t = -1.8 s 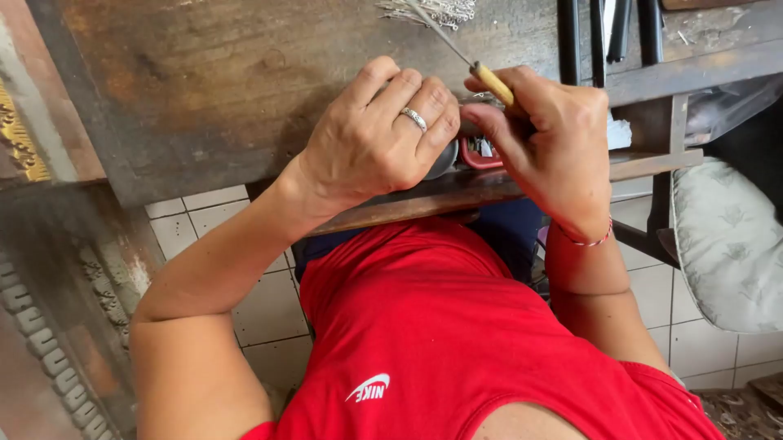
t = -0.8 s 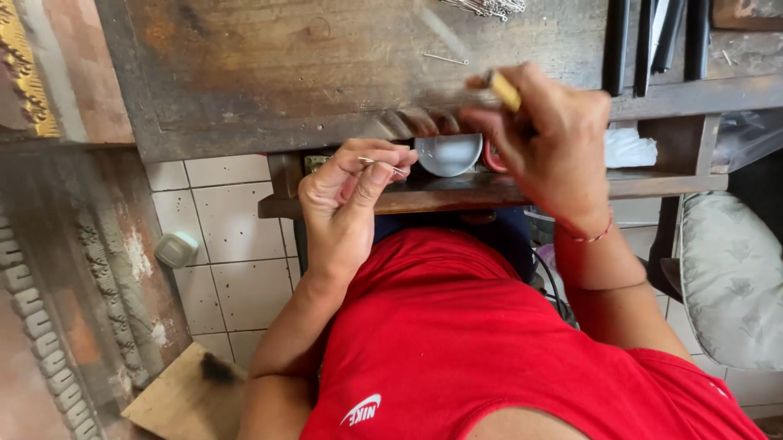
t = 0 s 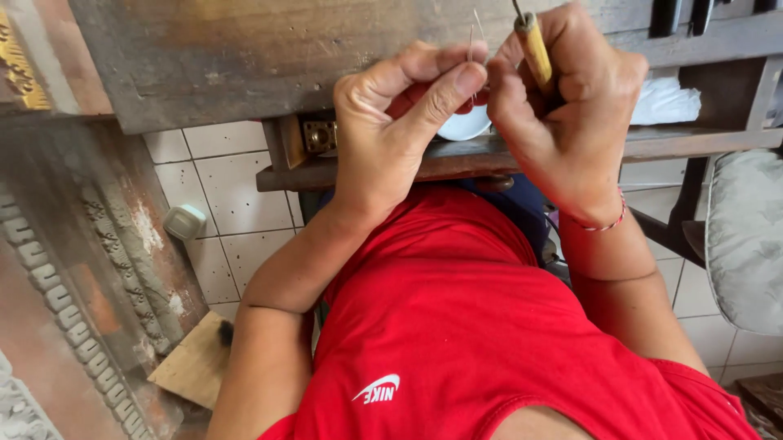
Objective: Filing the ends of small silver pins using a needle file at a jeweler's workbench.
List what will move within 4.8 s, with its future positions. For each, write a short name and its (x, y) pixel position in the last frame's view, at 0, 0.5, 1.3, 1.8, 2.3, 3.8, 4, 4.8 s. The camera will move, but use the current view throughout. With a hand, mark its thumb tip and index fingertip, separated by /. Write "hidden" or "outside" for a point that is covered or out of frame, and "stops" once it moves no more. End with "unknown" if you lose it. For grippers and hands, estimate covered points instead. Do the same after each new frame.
needle file with wooden handle: (530, 34) (529, 82) (496, 110) (551, 98) (598, 67) (551, 53) (601, 58) (507, 151)
small bunch of silver pins: (473, 49) (495, 76) hidden hidden hidden (504, 30) (508, 35) hidden
left hand: (476, 76)/(478, 55) (483, 85)/(484, 79) (480, 91)/(481, 84) (508, 92)/(516, 113) (528, 138)/(528, 117) (496, 39)/(500, 45) (502, 45)/(501, 55) (438, 157)/(440, 152)
right hand: (507, 65)/(517, 76) (496, 92)/(522, 110) (472, 132)/(487, 61) (511, 110)/(512, 63) (513, 107)/(527, 95) (582, 73)/(557, 38) (607, 59)/(587, 28) (492, 167)/(497, 143)

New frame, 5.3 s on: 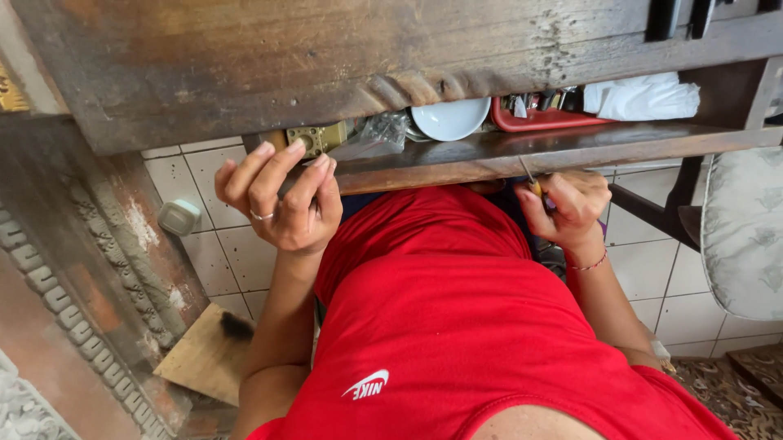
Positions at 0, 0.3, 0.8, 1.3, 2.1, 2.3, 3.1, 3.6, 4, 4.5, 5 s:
needle file with wooden handle: (533, 185) (523, 189) (560, 141) (518, 156) (525, 139) (524, 124) (509, 171) (510, 178) (495, 168) (498, 148) (481, 170)
wooden workbench drawer: (508, 164) (510, 165) (527, 111) (503, 107) stops
small bunch of silver pins: hidden hidden hidden (473, 154) (488, 168) (486, 150) (474, 152) (472, 161) (457, 150) (447, 138) (438, 149)
left hand: (331, 164)/(326, 163) (333, 166)/(330, 167) (342, 141)/(337, 146) (467, 162)/(463, 161) (487, 182)/(482, 178) (483, 164)/(481, 165) (465, 162)/(464, 166) (466, 171)/(462, 175) (452, 157)/(452, 162) (440, 148)/(442, 153) (435, 159)/(435, 161)
right hand: (528, 197)/(539, 196) (524, 197)/(530, 198) (544, 152)/(545, 165) (518, 176)/(511, 128) (497, 160)/(502, 161) (497, 150)/(501, 134) (517, 193)/(497, 153) (517, 197)/(499, 156) (501, 189)/(482, 149) (508, 170)/(486, 131) (488, 188)/(467, 153)

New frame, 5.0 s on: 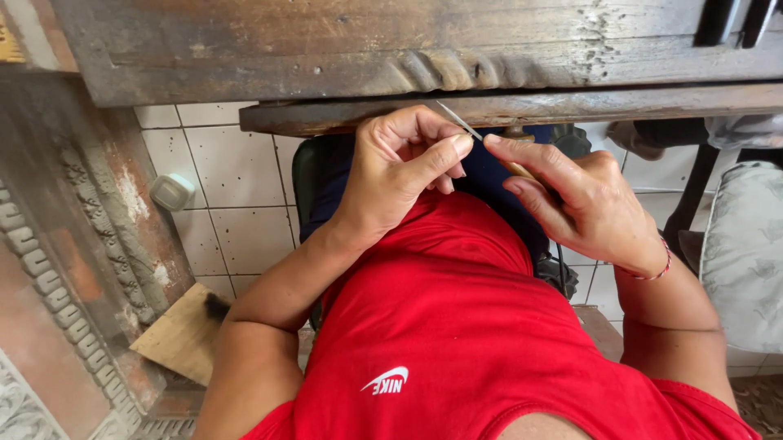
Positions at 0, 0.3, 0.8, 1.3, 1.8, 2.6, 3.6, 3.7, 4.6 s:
needle file with wooden handle: (508, 164) (490, 138) (452, 140) (437, 121) (436, 121) (499, 156) (441, 129) (429, 118) (450, 125)
small bunch of silver pins: (470, 134) (397, 100) (388, 90) (387, 92) (385, 88) (450, 192) (386, 90) stops
left hand: (465, 145)/(464, 147) (394, 109)/(404, 111) (384, 102)/(395, 107) (380, 102)/(391, 105) (379, 97)/(393, 104) (451, 203)/(464, 182) (387, 103)/(384, 110) (390, 103)/(387, 110) (389, 101)/(391, 103)
right hand: (512, 184)/(496, 144) (499, 158)/(488, 116) (464, 161)/(449, 127) (461, 147)/(436, 121) (459, 142)/(437, 120) (447, 203)/(460, 188) (454, 164)/(445, 134) (451, 147)/(430, 123) (462, 150)/(453, 119)

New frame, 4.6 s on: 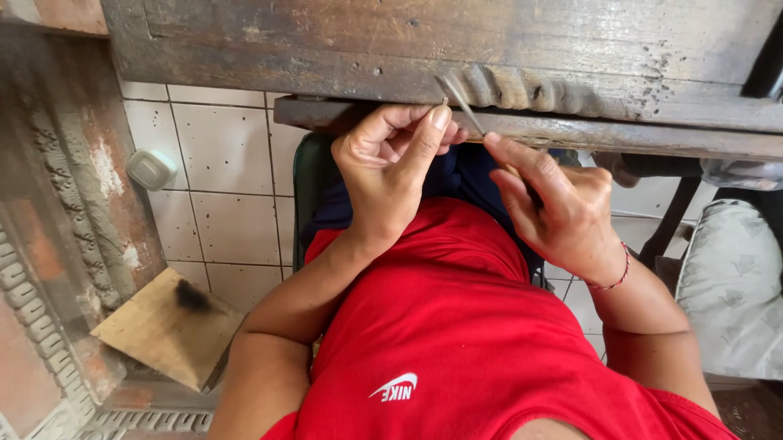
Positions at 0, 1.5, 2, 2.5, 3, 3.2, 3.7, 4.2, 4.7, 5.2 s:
needle file with wooden handle: (492, 144) (463, 104) (690, 21) outside outside outside outside outside outside outside
small bunch of silver pins: (445, 103) hidden outside outside outside stops
small bunch of silver pins: hidden hidden hidden hidden hidden hidden hidden hidden (729, 31) (760, 8)
left hand: (443, 116)/(442, 118) (447, 116)/(447, 111) outside outside outside outside outside outside (780, 27)/(764, 32) (744, 17)/(745, 16)
right hand: (500, 171)/(498, 139) (483, 153)/(473, 116) (659, 27)/(664, 50) outside outside/(767, 3) outside outside outside (695, 46)/(745, 79) (758, 6)/outside

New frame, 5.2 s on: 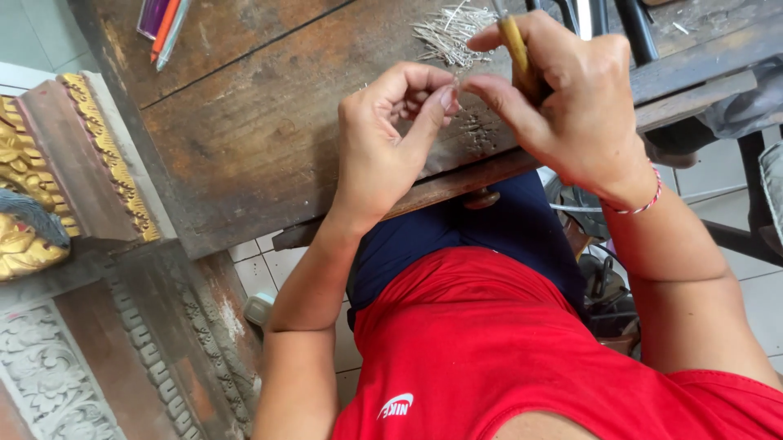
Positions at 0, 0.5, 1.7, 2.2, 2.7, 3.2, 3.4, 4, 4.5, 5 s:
needle file with wooden handle: (510, 34) (481, 109) (507, 93) (484, 106) (460, 115) (424, 167) (443, 169) (469, 183) (463, 191) (466, 170)
small bunch of silver pins: (456, 83) (437, 89) (448, 135) (434, 139) (416, 150) (383, 155) (380, 161) (394, 179) (400, 184) (432, 185)
left hand: (450, 92)/(454, 89) (436, 101)/(438, 98) (444, 153)/(439, 137) (427, 150)/(428, 141) (413, 159)/(419, 158) (380, 163)/(380, 158) (377, 167)/(378, 169) (393, 186)/(393, 191) (398, 191)/(400, 190) (423, 185)/(426, 179)
right hand: (467, 77)/(475, 46) (489, 118)/(447, 74) (452, 120)/(460, 109) (441, 133)/(437, 127) (423, 143)/(421, 144) (426, 182)/(398, 149) (449, 195)/(430, 149) (471, 200)/(455, 163) (469, 210)/(445, 177) (427, 196)/(438, 151)

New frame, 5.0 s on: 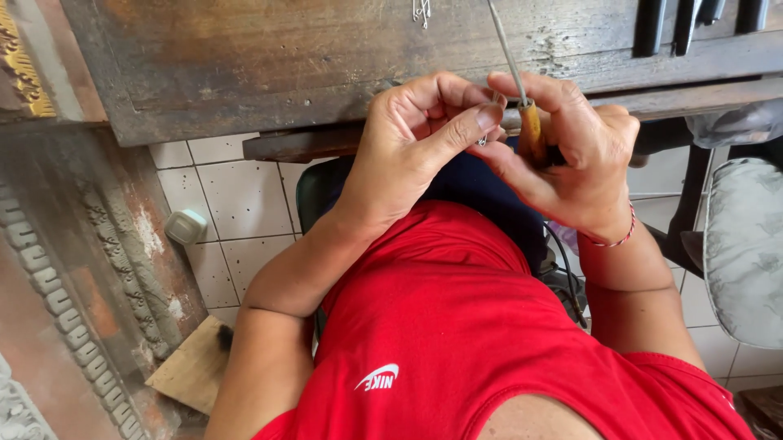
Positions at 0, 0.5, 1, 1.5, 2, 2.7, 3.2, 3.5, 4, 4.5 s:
needle file with wooden handle: (529, 114) (523, 143) (514, 152) (507, 118) (467, 142) (441, 163) (435, 161) (416, 148) (411, 148) (444, 166)
small bunch of silver pins: (489, 122) (474, 121) (462, 134) (461, 151) (416, 147) (383, 145) (364, 118) (363, 118) (364, 117) (407, 186)
left hand: (491, 119)/(491, 113) (468, 131)/(466, 130) (458, 141)/(454, 143) (458, 162)/(450, 163) (411, 154)/(410, 160) (379, 151)/(382, 157) (362, 128)/(369, 127) (359, 128)/(370, 130) (361, 129)/(368, 131) (399, 195)/(406, 197)
right hand: (469, 136)/(502, 82) (524, 169)/(511, 122) (515, 175)/(500, 135) (470, 140)/(510, 156) (462, 169)/(458, 118) (441, 181)/(433, 142) (441, 174)/(427, 145) (439, 172)/(415, 149) (429, 176)/(414, 151) (410, 188)/(403, 175)

